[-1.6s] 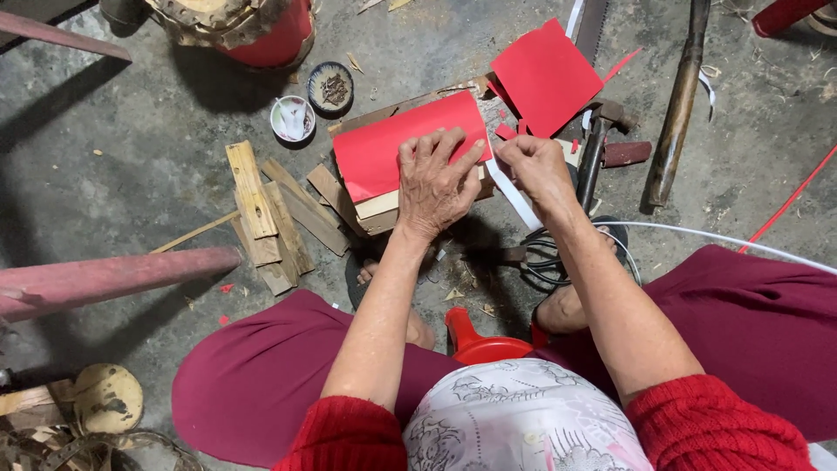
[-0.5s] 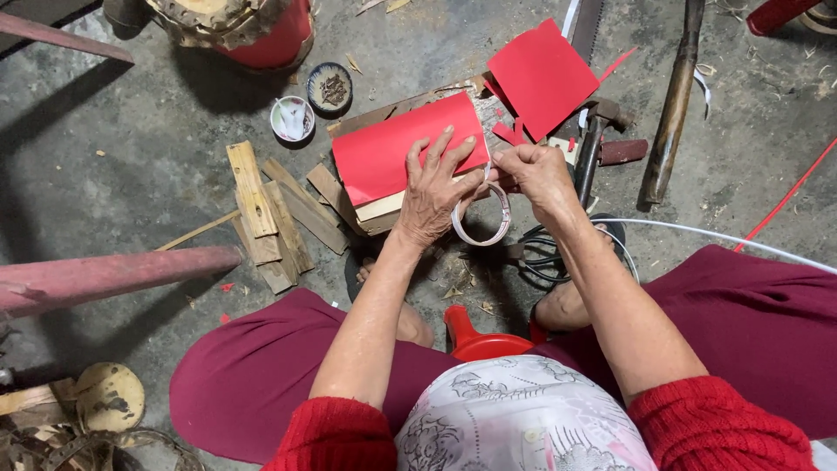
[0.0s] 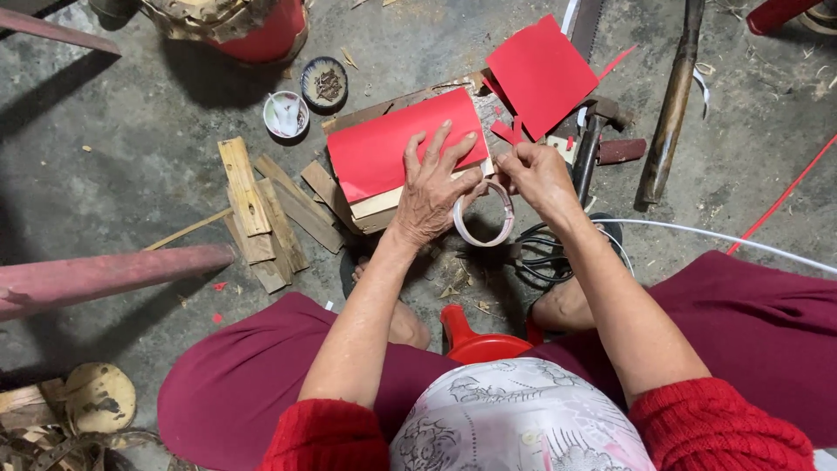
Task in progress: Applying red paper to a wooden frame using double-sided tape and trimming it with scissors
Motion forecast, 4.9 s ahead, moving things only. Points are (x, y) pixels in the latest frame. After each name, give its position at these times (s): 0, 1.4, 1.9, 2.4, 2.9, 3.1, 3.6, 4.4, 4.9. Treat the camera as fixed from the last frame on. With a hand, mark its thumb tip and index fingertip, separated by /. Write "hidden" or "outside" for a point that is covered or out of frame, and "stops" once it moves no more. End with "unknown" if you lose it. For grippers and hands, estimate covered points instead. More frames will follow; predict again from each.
large dark scissors: (523, 254) (523, 254) (535, 246) (550, 260) (786, 204) (742, 166) (653, 151) (626, 155) (612, 146)
left hand: (490, 183)/(479, 176) (481, 183)/(483, 181) (478, 178)/(485, 180) (482, 180)/(486, 182) (470, 182)/(487, 188) (471, 187)/(487, 194) (469, 181)/(483, 191) (465, 180)/(487, 184) (457, 184)/(486, 186)
right hand: (500, 159)/(500, 175) (602, 99)/(598, 94) (527, 258)/(509, 251) (578, 258)/(573, 263) (816, 232)/(767, 186) (738, 205)/(698, 156) (668, 183)/(612, 150) (626, 191)/(607, 198) (620, 178)/(596, 185)

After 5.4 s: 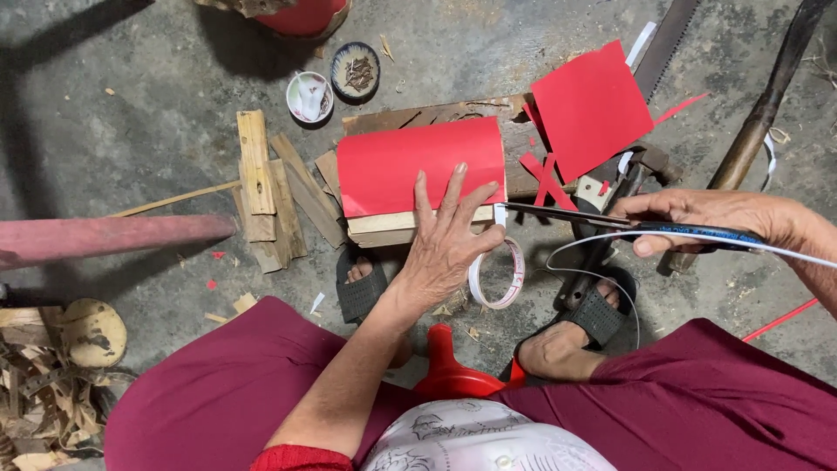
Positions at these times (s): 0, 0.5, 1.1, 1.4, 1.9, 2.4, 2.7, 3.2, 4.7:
large dark scissors: (632, 225) (620, 217) (613, 212) (613, 209) (612, 207) (613, 210) (612, 212) (613, 211) (651, 246)
left hand: (465, 225)/(496, 236) (469, 226)/(493, 238) (478, 224)/(493, 236) (478, 225)/(493, 238) (475, 225)/(491, 240) (466, 227)/(494, 240) (471, 225)/(494, 240) (483, 227)/(494, 238) (495, 231)/(493, 243)
right hand: (634, 253)/(606, 249) (623, 243)/(590, 229) (616, 243)/(599, 238) (616, 241)/(601, 237) (621, 243)/(613, 231) (617, 243)/(611, 235) (617, 246)/(613, 236) (622, 244)/(613, 234) (668, 276)/(633, 261)

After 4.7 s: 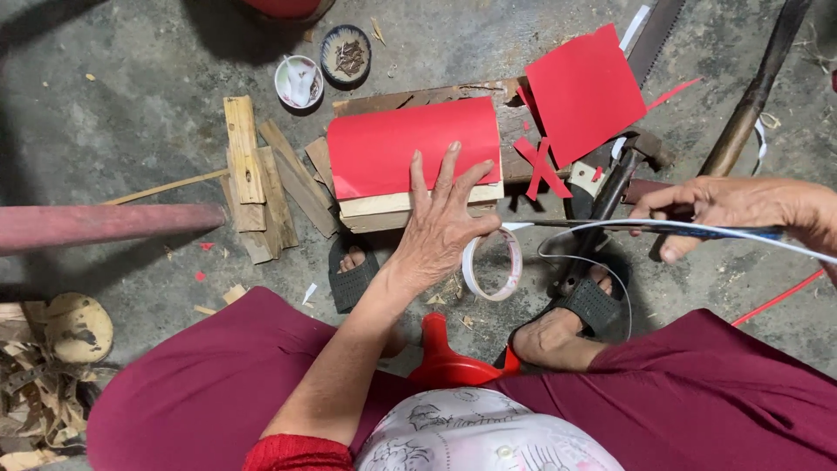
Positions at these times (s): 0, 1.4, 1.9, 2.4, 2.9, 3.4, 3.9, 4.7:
white double-sided tape roll: (492, 263) (487, 259) (488, 260) (523, 230) (526, 155) (532, 159) (526, 157) (526, 157)
large dark scissors: (647, 226) (654, 233) (634, 258) stops
left hand: (491, 215)/(489, 226) (490, 213)/(488, 231) (498, 229)/(486, 226) (482, 224)/(492, 213) (462, 189)/(473, 159) (477, 171)/(473, 167) (472, 166)/(478, 166) (473, 167)/(481, 164)
right hand: (663, 259)/(629, 245) (628, 260)/(665, 227) (524, 281)/(512, 281) (532, 230)/(525, 232) (531, 162)/(541, 160) (532, 174)/(564, 157) (504, 181)/(503, 175) (505, 164)/(503, 173)

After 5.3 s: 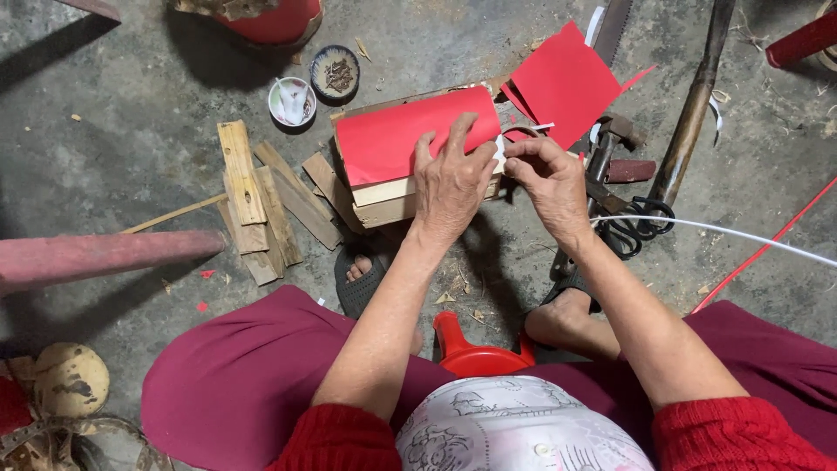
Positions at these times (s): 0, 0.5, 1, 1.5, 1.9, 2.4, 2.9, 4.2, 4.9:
left hand: (493, 160)/(487, 151) (487, 147)/(492, 153) (483, 148)/(486, 148) (479, 148)/(488, 145) (480, 148)/(488, 145) (478, 148)/(489, 142) (480, 149)/(490, 143) (486, 144)/(491, 138) (495, 139)/(480, 109)
right hand: (507, 163)/(507, 152) (506, 162)/(507, 151) (512, 149)/(515, 158) (499, 155)/(510, 151) (507, 150)/(517, 161) (506, 147)/(514, 150) (503, 150)/(505, 152) (502, 141)/(508, 140) (516, 113)/(526, 112)

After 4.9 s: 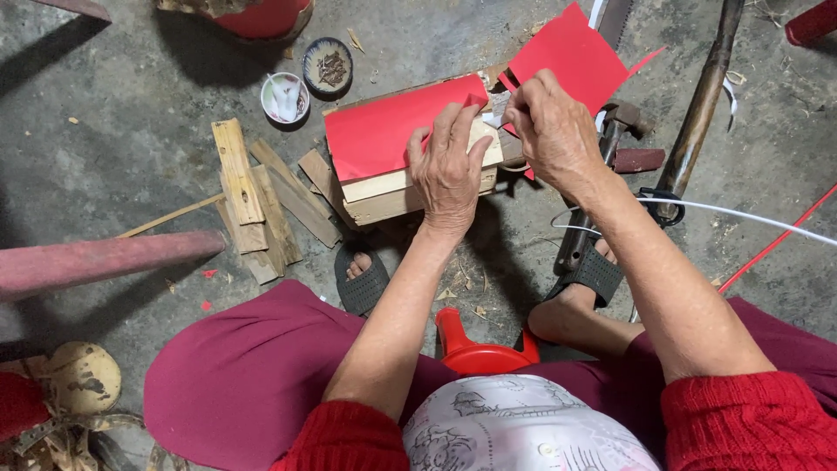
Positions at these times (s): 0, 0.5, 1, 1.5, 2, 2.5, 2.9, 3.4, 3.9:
white double-sided tape roll: (514, 152) (514, 152) (514, 152) (514, 152) (514, 152) (514, 152) (514, 152) (519, 145) (573, 112)
wooden frame wrapped in red paper: (409, 145) (409, 145) (409, 145) (412, 151) (419, 150) (429, 150) (433, 140) (427, 136) (434, 141)
left hand: (490, 136)/(472, 106) (488, 140)/(485, 118) (498, 158)/(496, 149) (488, 174)/(490, 157) (341, 150)/(319, 141) (377, 161)/(355, 161) (381, 152)/(360, 142) (373, 164)/(365, 155) (376, 171)/(374, 163)
right hand: (512, 107)/(521, 107) (565, 71)/(565, 77) (539, 152)/(533, 158) (499, 125)/(499, 130) (487, 127)/(496, 159) (486, 131)/(480, 132) (579, 67)/(548, 84) (535, 139)/(548, 140) (600, 101)/(611, 98)

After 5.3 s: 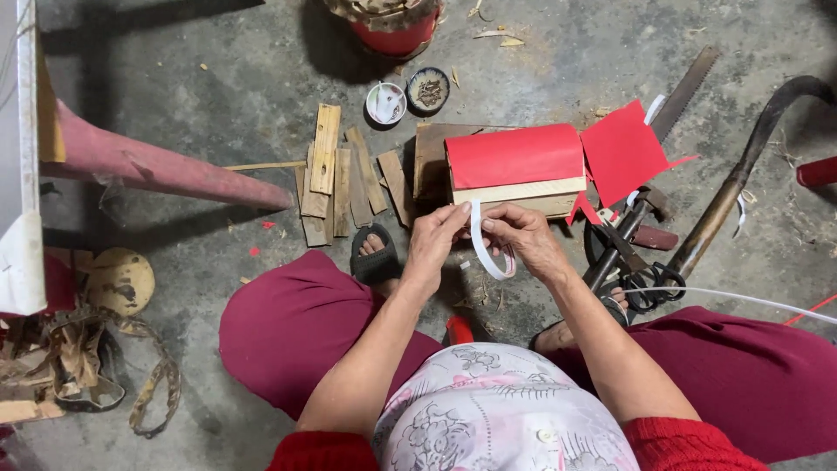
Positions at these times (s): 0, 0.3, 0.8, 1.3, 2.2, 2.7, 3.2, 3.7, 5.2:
white double-sided tape roll: (494, 245) (490, 243) (476, 246) (464, 249) (447, 225) (458, 225) (455, 239) (455, 235) (477, 228)
left hand: (472, 205)/(477, 212) (471, 212)/(466, 209) (454, 201)/(452, 200) (451, 201)/(448, 197) (442, 185)/(442, 179) (454, 182)/(452, 181) (453, 193)/(452, 195) (457, 188)/(456, 190) (449, 208)/(418, 195)
right hand: (483, 223)/(479, 217) (481, 225)/(477, 222) (476, 236)/(474, 236) (476, 235)/(473, 233) (476, 175)/(476, 169) (487, 173)/(483, 168) (483, 174)/(483, 171) (482, 177)/(484, 176) (462, 199)/(460, 181)

